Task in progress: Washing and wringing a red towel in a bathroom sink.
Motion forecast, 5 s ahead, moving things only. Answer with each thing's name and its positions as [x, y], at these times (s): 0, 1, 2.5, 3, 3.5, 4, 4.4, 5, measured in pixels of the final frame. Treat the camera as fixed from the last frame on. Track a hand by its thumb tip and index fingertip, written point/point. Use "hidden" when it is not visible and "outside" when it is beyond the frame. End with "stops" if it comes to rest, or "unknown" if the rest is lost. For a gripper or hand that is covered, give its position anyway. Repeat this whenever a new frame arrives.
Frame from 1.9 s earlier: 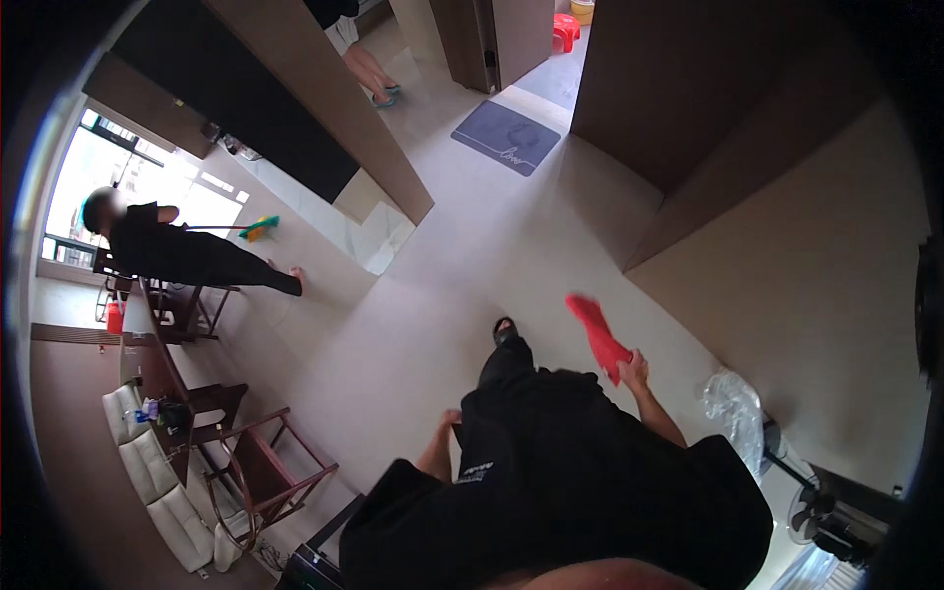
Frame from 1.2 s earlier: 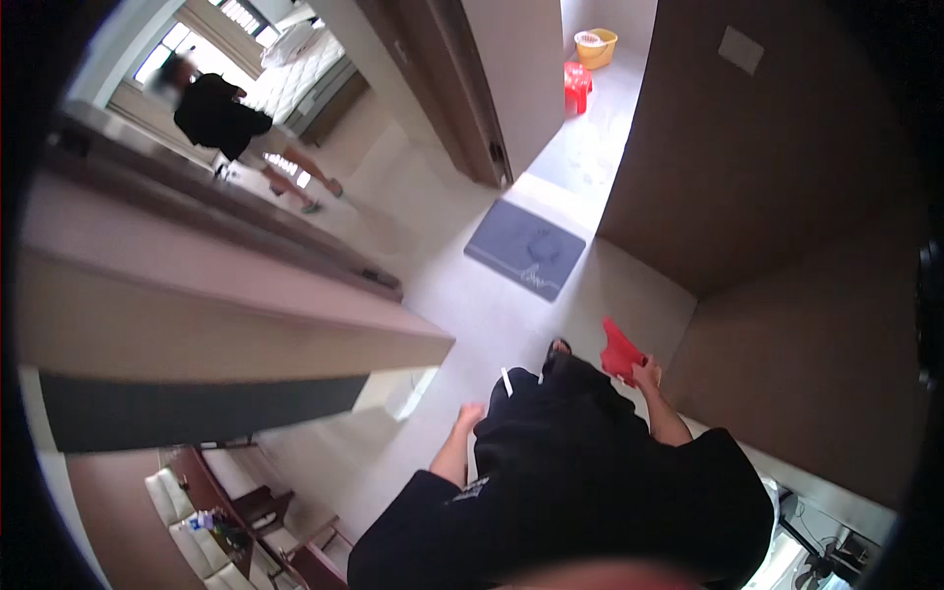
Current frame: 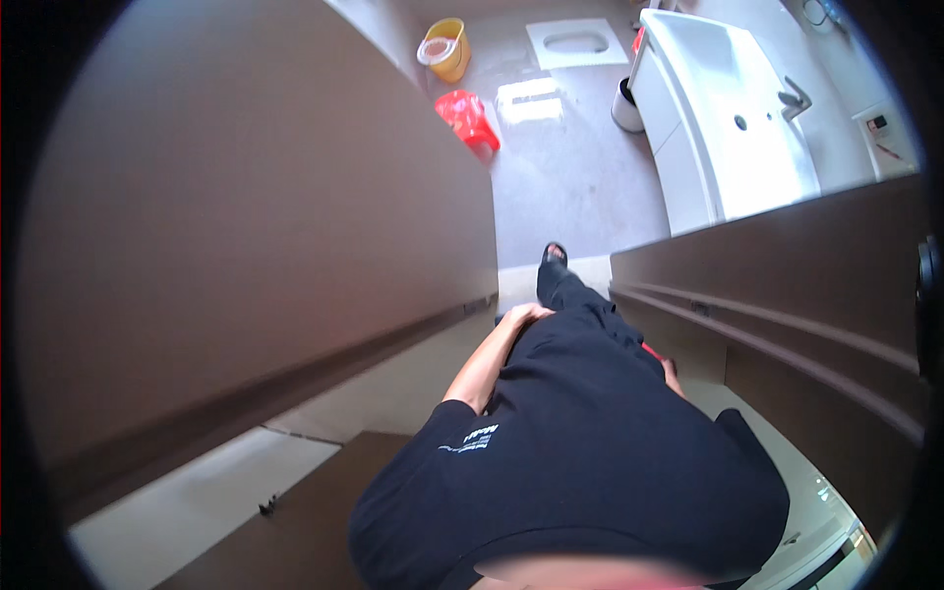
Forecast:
red towel: [651, 351] [605, 319] [661, 170] [652, 163] [658, 168] [665, 192] [689, 164] [749, 96]
left hand: [559, 316]/[551, 318] [595, 192]/[585, 198] [646, 134]/[627, 138] [640, 115]/[611, 116] [662, 90]/[627, 92] [627, 109]/[598, 111] [629, 141]/[606, 131] [627, 124]/[619, 134]
right hand: [646, 358]/[646, 359] [604, 330]/[605, 333] [675, 187]/[674, 197] [665, 177]/[668, 185] [666, 187]/[666, 193] [673, 198]/[671, 206] [697, 181]/[693, 190] [763, 109]/[768, 116]

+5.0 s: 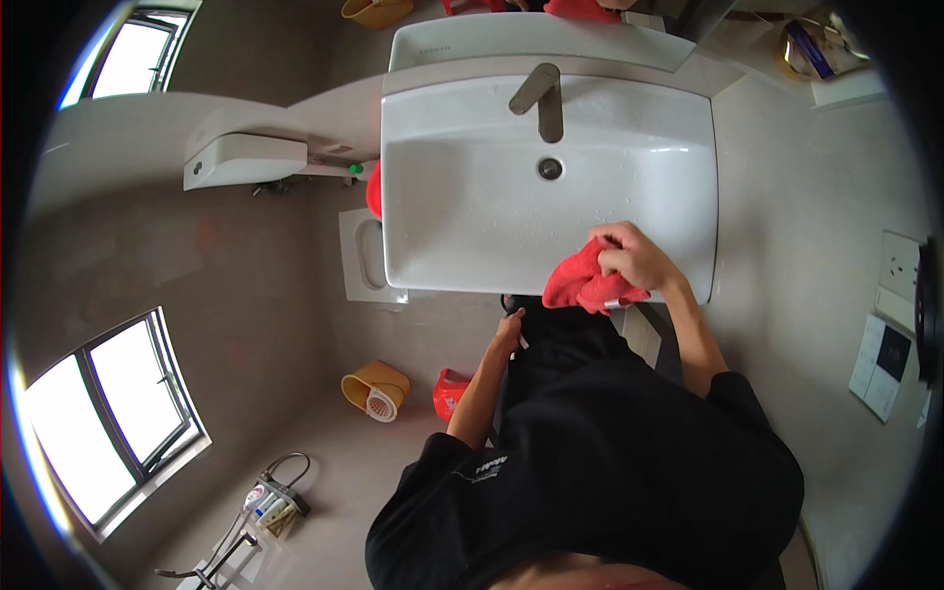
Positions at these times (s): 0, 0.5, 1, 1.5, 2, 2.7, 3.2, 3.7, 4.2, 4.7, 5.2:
red towel: [586, 282] [540, 232] [570, 240] [573, 235] [571, 242] [573, 255] [581, 264] [586, 265] [576, 266] [591, 293] [560, 213]
left hand: [521, 306]/[529, 311] [547, 318]/[538, 315] [564, 311]/[554, 322] [563, 316]/[562, 328] [552, 328]/[531, 341] [595, 342]/[561, 347] [584, 359]/[564, 367] [548, 352]/[523, 361] [530, 353]/[523, 370] [526, 288]/[515, 263] [542, 238]/[523, 229]
right hand: [608, 264]/[617, 254] [591, 261]/[595, 258] [594, 252]/[599, 249] [598, 255]/[596, 251] [597, 255]/[598, 248] [599, 269]/[605, 260] [617, 270]/[618, 264] [612, 260]/[615, 256] [601, 270]/[605, 262] [653, 286]/[644, 270] [611, 210]/[602, 202]

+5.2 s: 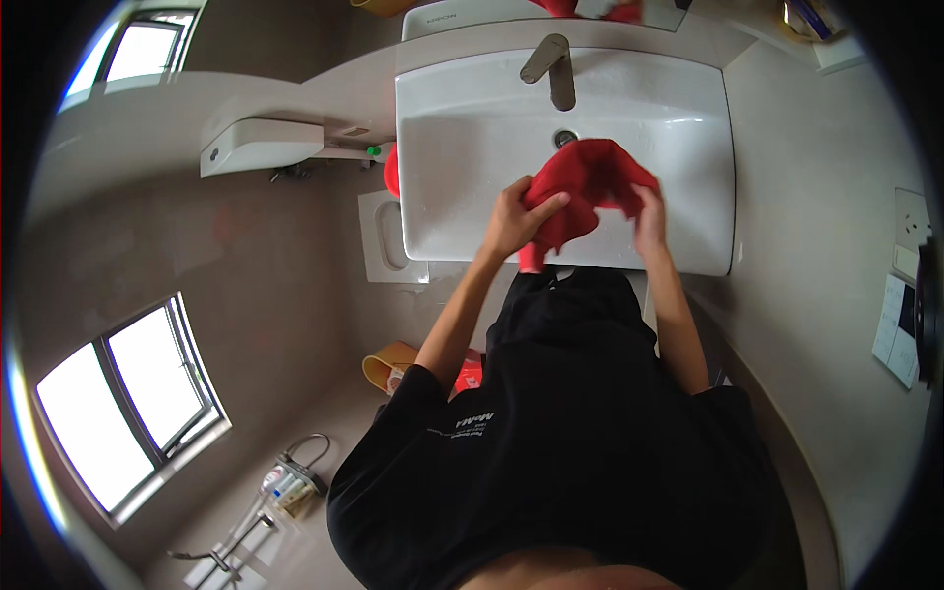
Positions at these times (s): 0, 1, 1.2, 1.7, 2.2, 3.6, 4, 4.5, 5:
red towel: [584, 180] [589, 189] [582, 184] [565, 163] [573, 163] [590, 161] [559, 166] stops
metal faucet lever: [544, 58] [544, 58] [544, 58] [564, 76] [574, 73] stops
left hand: [567, 201]/[548, 195] [503, 340]/[508, 341] [524, 284]/[516, 287] [547, 76]/[544, 97] [545, 134]/[551, 141] [541, 128]/[569, 128] [547, 149]/[543, 149] [520, 134]/[538, 136] [520, 132]/[560, 134]
right hand: [635, 179]/[627, 171] [632, 175]/[609, 167] [620, 172]/[602, 167] [602, 158]/[590, 159] [600, 148]/[574, 132] [629, 161]/[611, 154] [581, 139]/[562, 139] [588, 148]/[581, 149] [597, 152]/[585, 154]

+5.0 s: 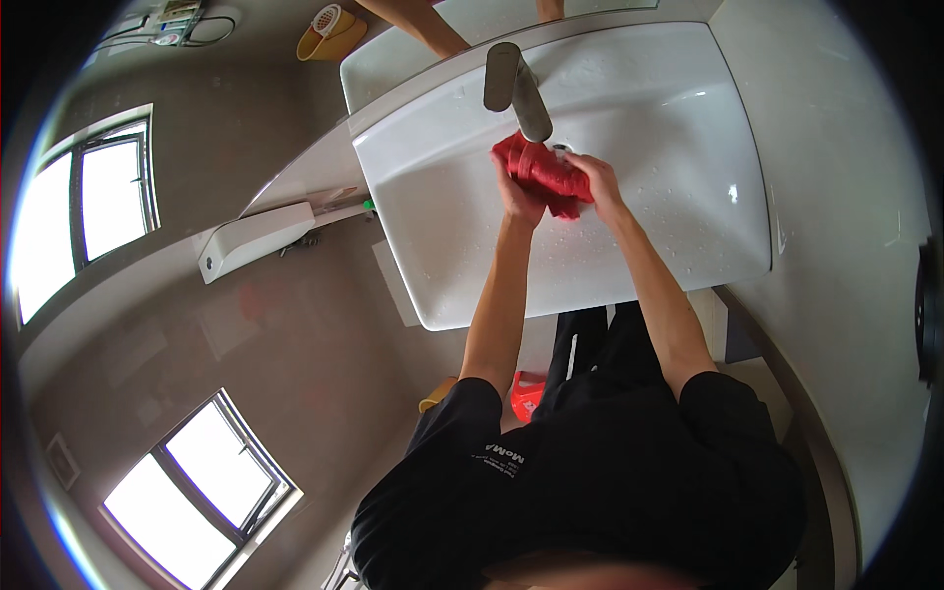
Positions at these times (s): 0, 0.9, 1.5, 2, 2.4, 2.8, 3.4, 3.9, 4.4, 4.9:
red towel: [544, 173] [520, 181] [543, 180] [535, 182] [536, 184] [537, 182] [544, 182] [524, 174] [534, 176] [539, 182]
left hand: [483, 156]/[530, 141] [478, 186]/[501, 161] [500, 173]/[517, 179] [475, 170]/[514, 158] [499, 158]/[533, 152] [512, 143]/[540, 142] [512, 150]/[520, 154] [472, 172]/[505, 178] [496, 165]/[514, 167] [508, 175]/[516, 177]
right hand: [576, 148]/[565, 153] [544, 161]/[540, 158] [574, 162]/[560, 157] [548, 155]/[540, 167] [547, 169]/[539, 167] [552, 145]/[542, 146] [550, 154]/[553, 157] [551, 149]/[538, 149] [559, 150]/[547, 154] [567, 155]/[554, 159]

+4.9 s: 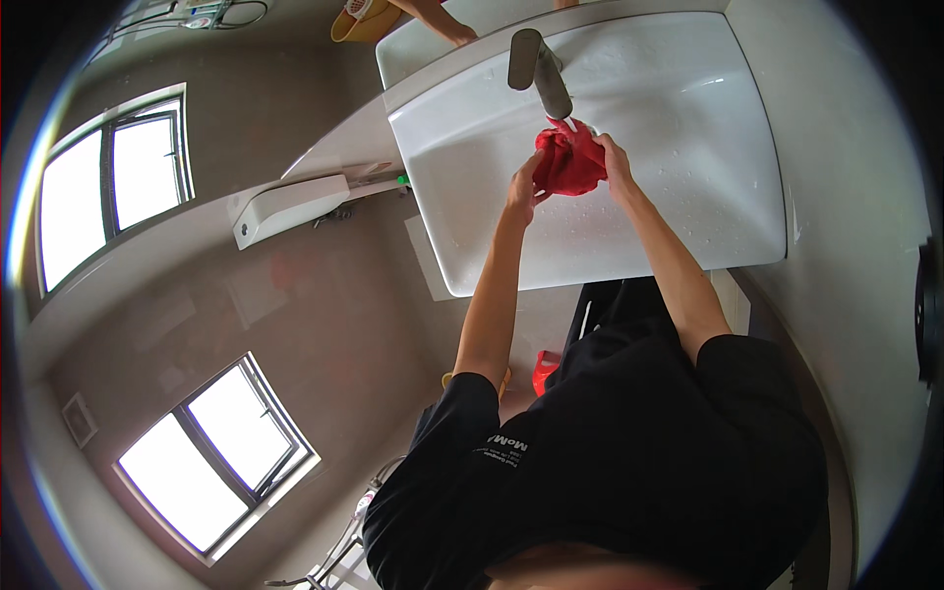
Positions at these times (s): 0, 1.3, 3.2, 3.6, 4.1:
red towel: [569, 159] [566, 155] [569, 158] [551, 148] [564, 154]
left hand: [539, 151]/[548, 154] [528, 143]/[554, 152] [556, 129]/[562, 138] [509, 132]/[530, 123] [550, 121]/[560, 129]
right hand: [596, 135]/[584, 139] [585, 130]/[580, 145] [566, 117]/[569, 134] [594, 124]/[568, 132] [566, 115]/[566, 129]

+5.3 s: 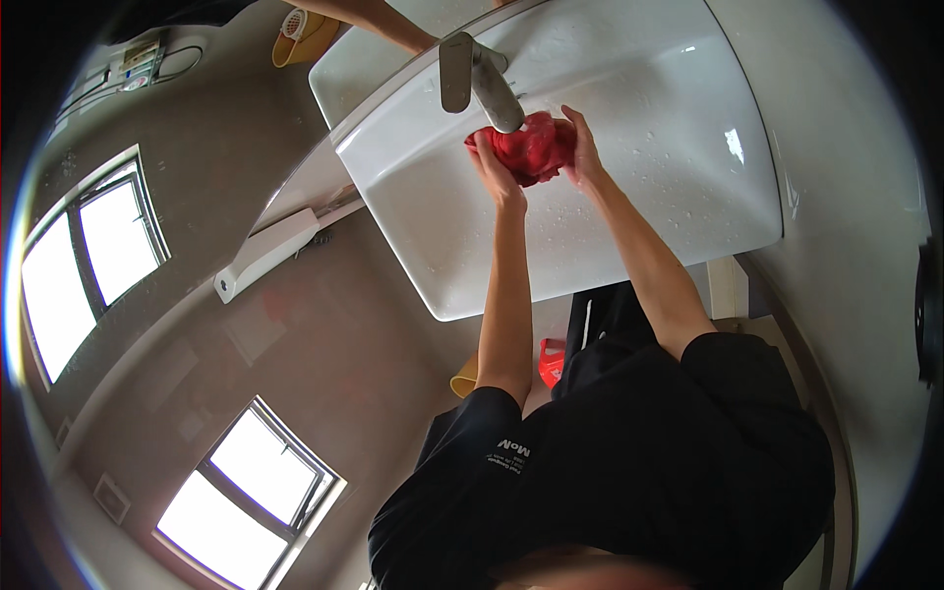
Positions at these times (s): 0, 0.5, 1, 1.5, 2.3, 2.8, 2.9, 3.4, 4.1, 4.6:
red towel: [527, 149] [537, 153] [560, 138] [517, 154] [537, 162] [564, 176] [547, 196] [444, 375] [383, 502] [388, 447]
metal faucet lever: [456, 72] [456, 72] [456, 72] [442, 93] [354, 318] [354, 318] [354, 318] [354, 318] hidden hidden
left hand: [482, 133]/[487, 129] [516, 126]/[521, 132] [526, 124]/[557, 111] [480, 154]/[505, 125] [525, 151]/[521, 149] [527, 187]/[522, 177] [495, 225]/[494, 213] [408, 439]/[409, 435] [348, 512]/[345, 513] [386, 487]/[387, 479]
right hand: [564, 112]/[539, 118] [525, 115]/[535, 125] [546, 107]/[549, 89] [494, 85]/[483, 76] [544, 122]/[536, 124] [592, 120]/[583, 119] [581, 125]/[564, 127] [464, 295]/[446, 290] [481, 416]/[486, 406] [401, 436]/[378, 436]

